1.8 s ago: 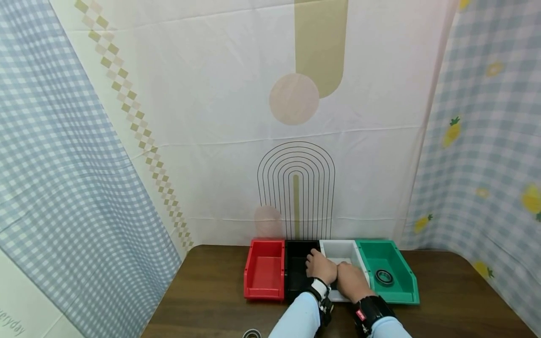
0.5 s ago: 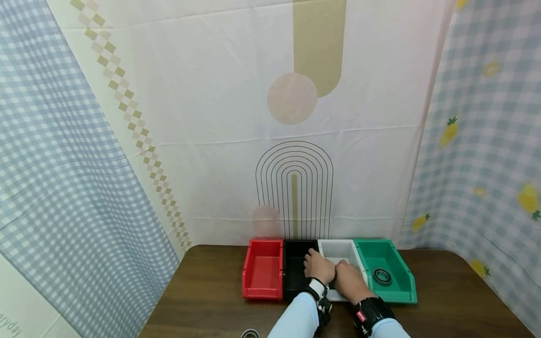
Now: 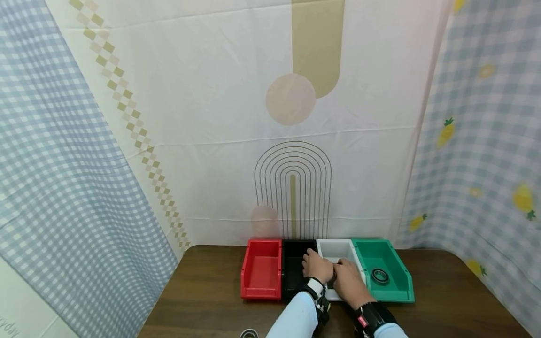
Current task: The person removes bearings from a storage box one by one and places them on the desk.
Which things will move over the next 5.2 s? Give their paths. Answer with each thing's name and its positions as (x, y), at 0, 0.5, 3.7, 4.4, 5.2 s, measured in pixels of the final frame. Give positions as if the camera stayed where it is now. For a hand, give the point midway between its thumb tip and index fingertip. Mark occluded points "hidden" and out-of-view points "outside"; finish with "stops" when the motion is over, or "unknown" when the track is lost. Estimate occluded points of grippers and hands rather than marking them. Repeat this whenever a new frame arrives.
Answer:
black and silver ball bearing: (337, 271) (342, 272) (352, 329) (355, 333) (355, 333)
left hand: (318, 253) (318, 253) (320, 254) (322, 264) (328, 283)
right hand: (336, 274) (338, 274) (344, 335) (373, 296) (387, 296)

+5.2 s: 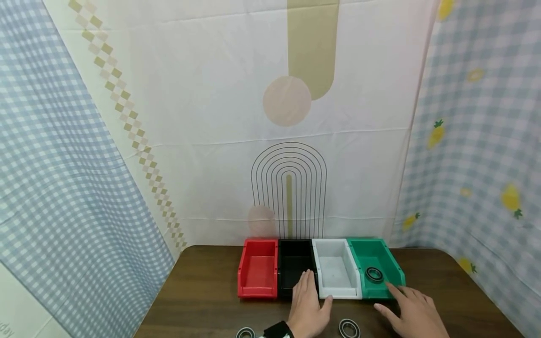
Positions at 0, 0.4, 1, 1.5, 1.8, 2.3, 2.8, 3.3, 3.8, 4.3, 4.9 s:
left hand: (324, 281) (330, 275) (347, 248) (358, 249) (358, 253) stops
right hand: (381, 293) (385, 295) (382, 296) (380, 294) (376, 292) (379, 291) (382, 289) (376, 283) (367, 271) stops

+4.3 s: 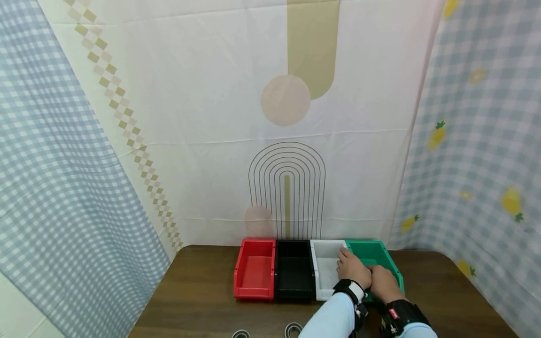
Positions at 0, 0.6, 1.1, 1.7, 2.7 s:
right hand: (367, 276) (367, 275) (367, 275) (367, 274) (382, 281)

